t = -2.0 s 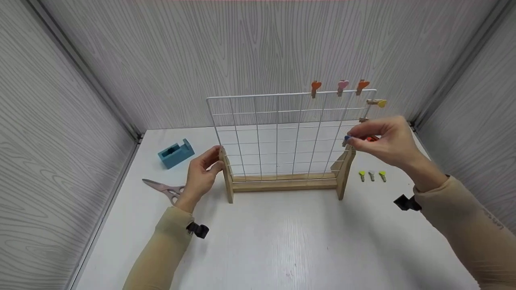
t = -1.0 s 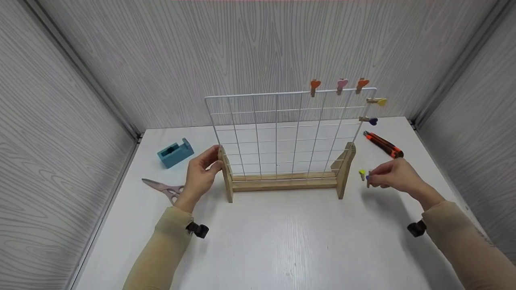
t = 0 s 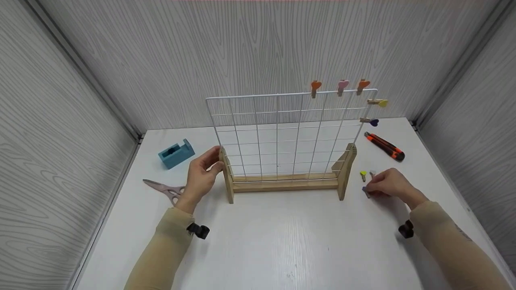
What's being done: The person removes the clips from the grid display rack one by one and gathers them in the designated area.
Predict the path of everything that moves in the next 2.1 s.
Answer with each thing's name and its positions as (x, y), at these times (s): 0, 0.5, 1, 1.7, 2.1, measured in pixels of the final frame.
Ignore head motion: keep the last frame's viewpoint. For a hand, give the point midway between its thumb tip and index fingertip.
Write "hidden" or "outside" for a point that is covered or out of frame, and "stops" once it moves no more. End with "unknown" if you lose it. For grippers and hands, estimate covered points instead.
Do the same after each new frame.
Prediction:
right hand: (361, 185) (367, 179) (362, 171) (352, 149) (345, 113)

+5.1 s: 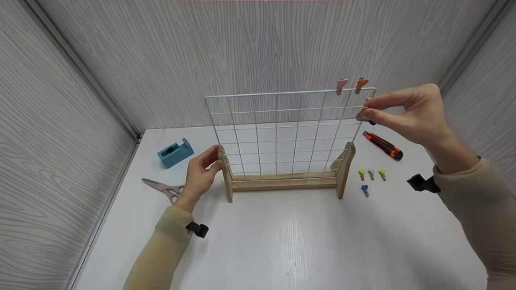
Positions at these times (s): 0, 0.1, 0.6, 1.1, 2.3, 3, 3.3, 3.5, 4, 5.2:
orange heart clip: (361, 114) (363, 120) (370, 144) (374, 166) (375, 191) stops
right hand: (364, 107) (365, 112) (369, 140) (372, 159) (370, 184) (379, 163) (386, 148) (394, 134) (400, 97) (339, 78)

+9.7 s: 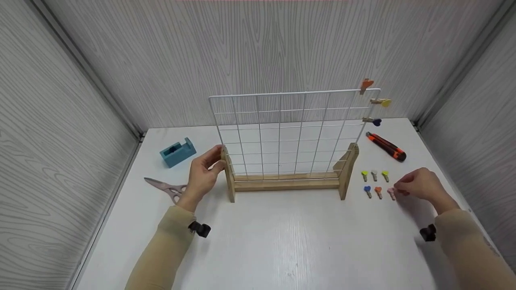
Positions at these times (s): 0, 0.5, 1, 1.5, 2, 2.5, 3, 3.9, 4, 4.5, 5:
orange heart clip: (366, 85) (366, 85) (366, 85) (366, 85) (365, 85) (364, 86) (376, 80) (394, 134) (391, 144) (375, 182) (372, 206)
right hand: (392, 182) (388, 154) (393, 114) (374, 79) (364, 78) (363, 79) (377, 74) (391, 126) (389, 135) (370, 176) (366, 198)

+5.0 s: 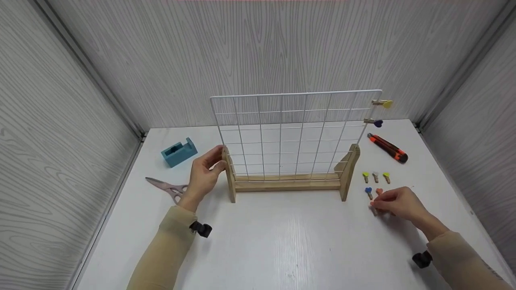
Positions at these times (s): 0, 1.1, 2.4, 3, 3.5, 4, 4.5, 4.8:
yellow heart clip: (384, 103) (384, 103) (383, 103) (396, 106) (401, 120) (390, 144) (384, 176) (383, 198)
right hand: (368, 200) (375, 191) (381, 99) (395, 102) (400, 116) (390, 137) (380, 168) (379, 191)

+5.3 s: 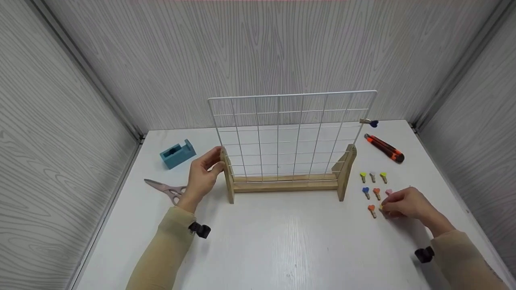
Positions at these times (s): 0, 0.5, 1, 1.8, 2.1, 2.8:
dark blue heart clip: (370, 122) (370, 122) (370, 122) (370, 123) (369, 122) (379, 140)
right hand: (378, 203) (378, 202) (379, 184) (372, 124) (368, 121) (378, 136)

